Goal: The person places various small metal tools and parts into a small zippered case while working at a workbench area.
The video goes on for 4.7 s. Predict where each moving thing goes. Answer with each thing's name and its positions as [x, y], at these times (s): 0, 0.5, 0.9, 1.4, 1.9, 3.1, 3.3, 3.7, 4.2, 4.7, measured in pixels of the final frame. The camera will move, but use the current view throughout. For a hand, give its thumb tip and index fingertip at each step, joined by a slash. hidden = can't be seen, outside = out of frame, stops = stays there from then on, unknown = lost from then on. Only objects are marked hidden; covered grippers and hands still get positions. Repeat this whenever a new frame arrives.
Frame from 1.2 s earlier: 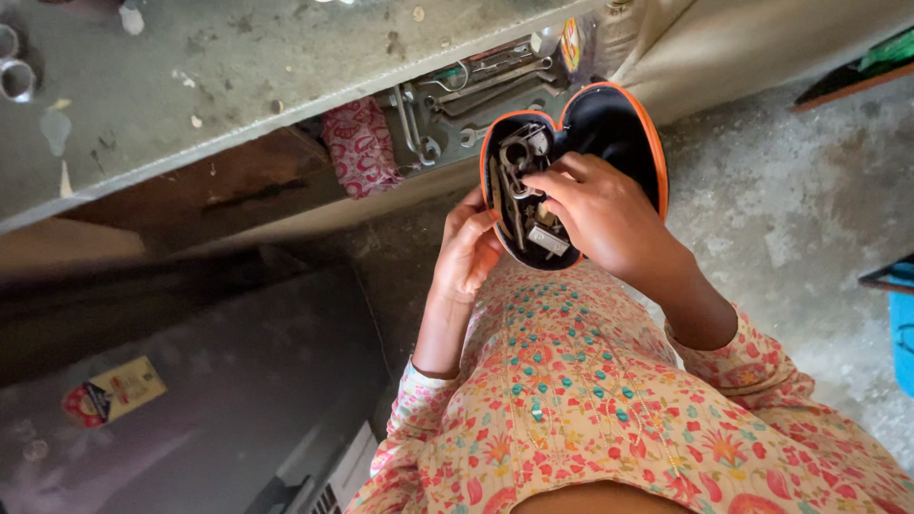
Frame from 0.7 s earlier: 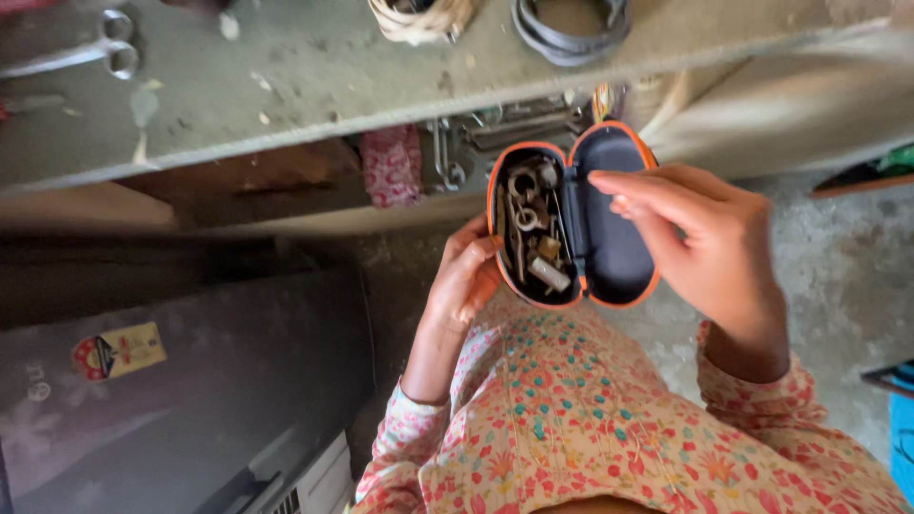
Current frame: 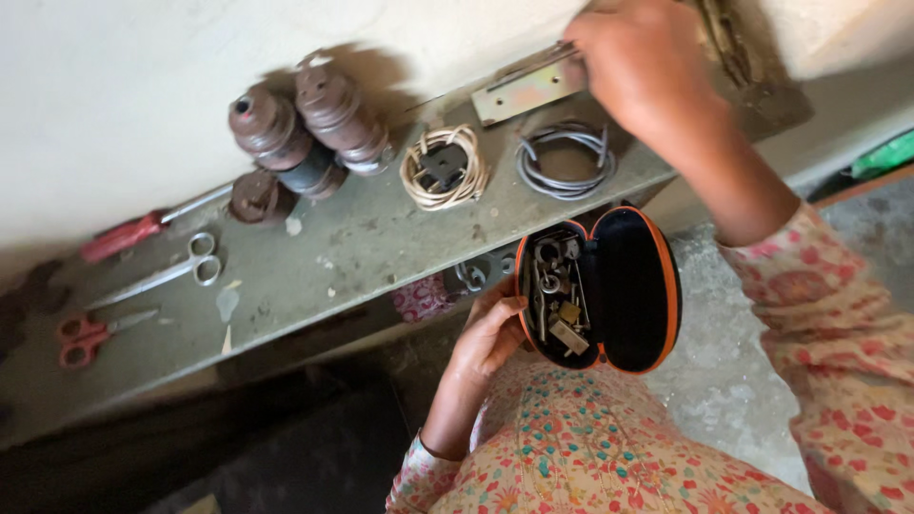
black zippered case with orange trim: [597, 290] [609, 279] [613, 276] [611, 269] [609, 263] [619, 252] [612, 252] stops
small slotted metal tool: [723, 36] [723, 36] [703, 32] [726, 76] [747, 115] [568, 240] [555, 245] [555, 248] [563, 237] [569, 236]
left hand: [521, 301]/[537, 272] [536, 290]/[550, 261] [540, 285]/[554, 257] [539, 283]/[552, 255] [535, 282]/[547, 251] [545, 284]/[556, 256] stops
right hand: [588, 48]/[574, 53] [619, 59]/[587, 33] [681, 96]/[693, 82] [700, 100]/[702, 91] [764, 143]/[751, 146] [574, 282]/[568, 241] [578, 268]/[571, 230] [579, 254]/[579, 237] [559, 255]/[563, 222] [562, 244]/[579, 208]

